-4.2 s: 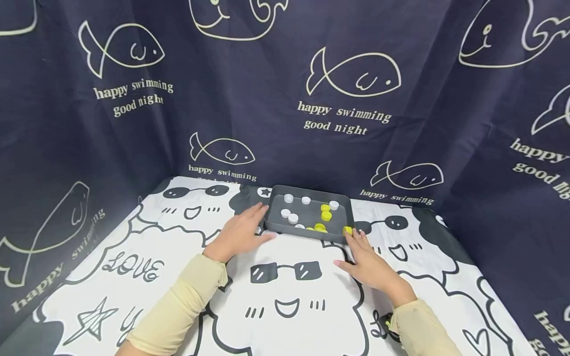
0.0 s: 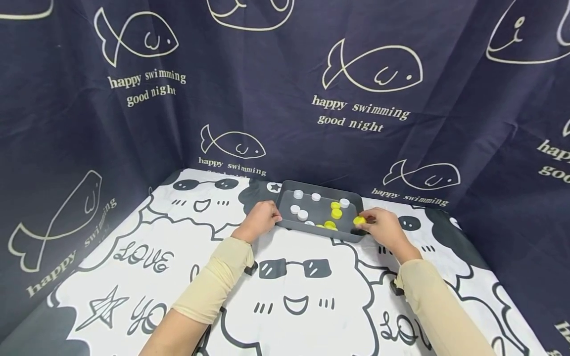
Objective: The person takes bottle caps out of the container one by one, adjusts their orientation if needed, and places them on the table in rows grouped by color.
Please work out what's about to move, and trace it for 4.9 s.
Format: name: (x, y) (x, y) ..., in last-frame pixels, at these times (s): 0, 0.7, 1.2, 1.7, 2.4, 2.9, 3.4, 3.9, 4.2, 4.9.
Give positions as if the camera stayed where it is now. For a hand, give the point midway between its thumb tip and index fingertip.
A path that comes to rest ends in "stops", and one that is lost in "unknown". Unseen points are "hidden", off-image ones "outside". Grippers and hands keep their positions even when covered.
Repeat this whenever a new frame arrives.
yellow bottle cap: (359, 222) (359, 235) (356, 247) (357, 253) stops
right hand: (365, 222) (367, 236) (362, 249) (362, 256) (365, 259) (367, 261) (368, 261) (365, 241) (359, 226) (351, 213)

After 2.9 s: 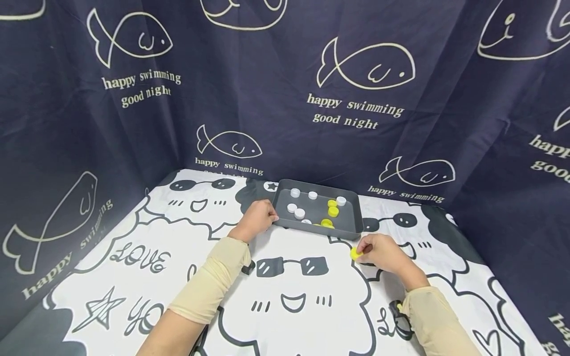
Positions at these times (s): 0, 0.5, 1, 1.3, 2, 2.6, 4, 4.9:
right hand: (363, 258) (364, 258) (361, 238) (355, 224) (347, 210) (341, 209) (339, 215) (351, 209)

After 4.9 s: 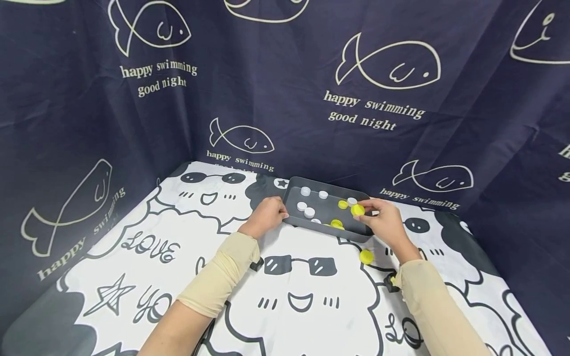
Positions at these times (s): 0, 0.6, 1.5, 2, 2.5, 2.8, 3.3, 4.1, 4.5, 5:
yellow bottle cap: (357, 211) (354, 233) (356, 251) stops
right hand: (364, 211) (360, 235) (361, 253) (360, 256) (360, 255) (359, 255) (362, 251) (359, 208) (355, 202) (350, 200)

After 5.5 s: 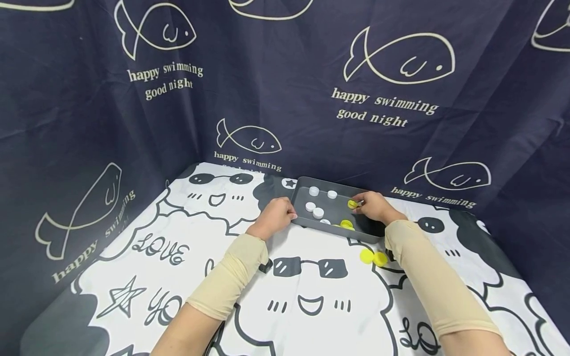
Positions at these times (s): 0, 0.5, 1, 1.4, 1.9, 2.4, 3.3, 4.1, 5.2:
yellow bottle cap: (353, 204) (354, 209) (353, 210) (354, 210) (355, 210) (361, 207) (366, 226) (354, 250) (352, 254)
right hand: (358, 207) (358, 210) (357, 209) (357, 212) (359, 212) (362, 207) (372, 230) (363, 255) (360, 257)

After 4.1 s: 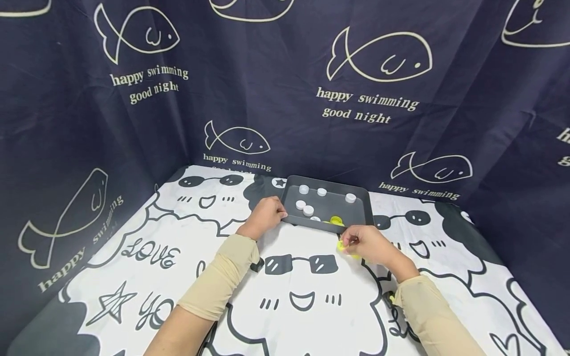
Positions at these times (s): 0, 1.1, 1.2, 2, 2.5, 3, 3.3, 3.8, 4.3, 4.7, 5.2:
right hand: (351, 250) (348, 252) (348, 251) (347, 244) (353, 237) (358, 230) (359, 228) (357, 222) (353, 216) (350, 218) (345, 215)

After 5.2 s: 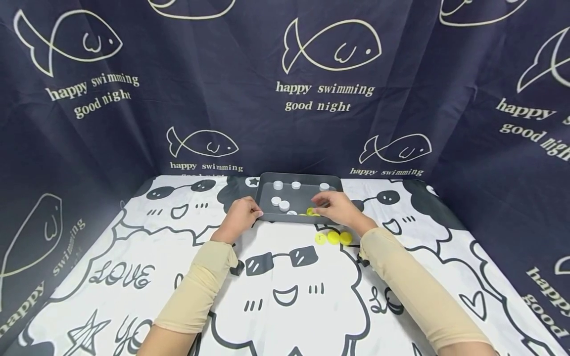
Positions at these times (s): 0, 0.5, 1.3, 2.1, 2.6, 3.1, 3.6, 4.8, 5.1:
yellow bottle cap: (311, 211) (311, 210) (312, 210) (313, 209) (313, 209) (316, 202) (318, 202) (343, 235) (347, 241)
right hand: (318, 206) (314, 210) (316, 212) (318, 211) (317, 210) (315, 203) (320, 202) (349, 238) (354, 245)

